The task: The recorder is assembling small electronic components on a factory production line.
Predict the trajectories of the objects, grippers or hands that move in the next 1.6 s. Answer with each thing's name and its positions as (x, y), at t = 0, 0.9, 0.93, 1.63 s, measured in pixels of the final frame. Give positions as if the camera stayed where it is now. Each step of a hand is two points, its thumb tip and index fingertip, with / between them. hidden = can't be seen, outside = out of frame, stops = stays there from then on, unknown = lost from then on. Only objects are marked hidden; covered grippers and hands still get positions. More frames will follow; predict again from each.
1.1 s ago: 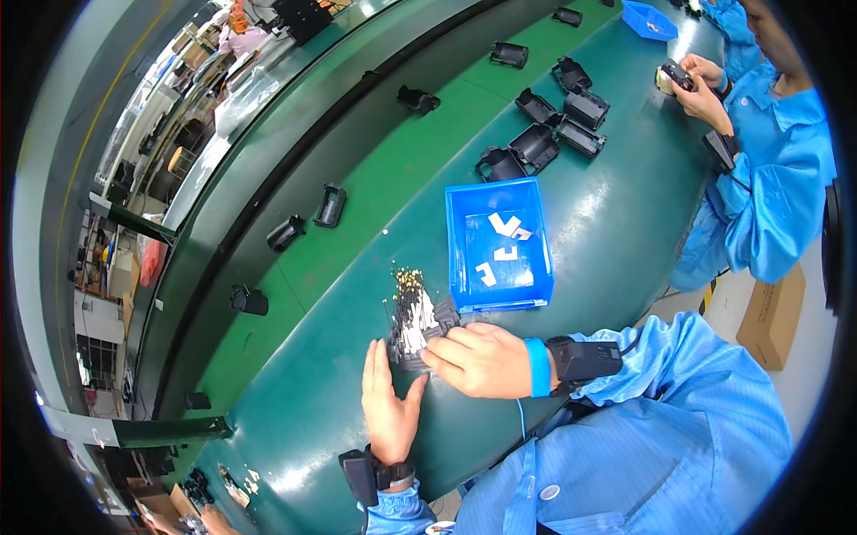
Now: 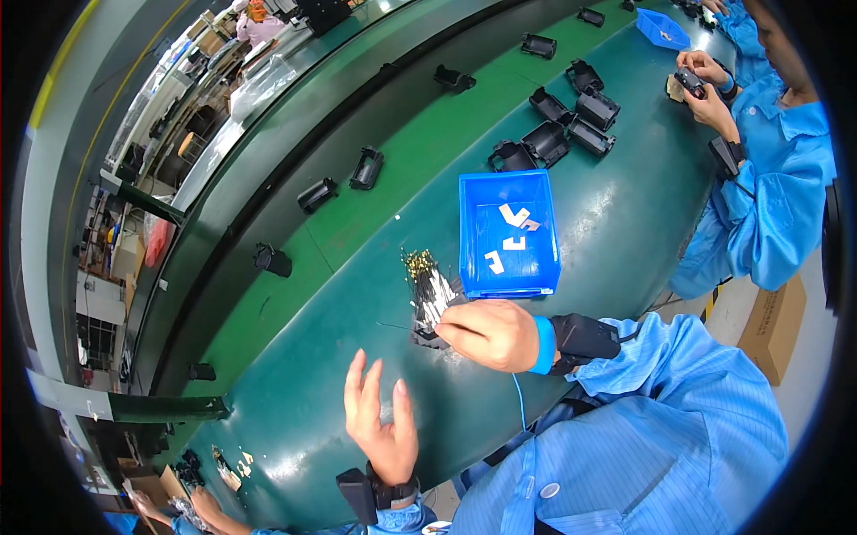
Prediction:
small flat antenna piece with white backing and thin wire: (431, 329) (478, 372) (477, 371) (469, 380)
left hand: (400, 387)/(376, 362) (483, 390)/(490, 382) (484, 391)/(492, 383) (489, 391)/(496, 377)
right hand: (455, 344)/(443, 332) (506, 381)/(502, 370) (506, 380)/(502, 369) (502, 380)/(495, 373)

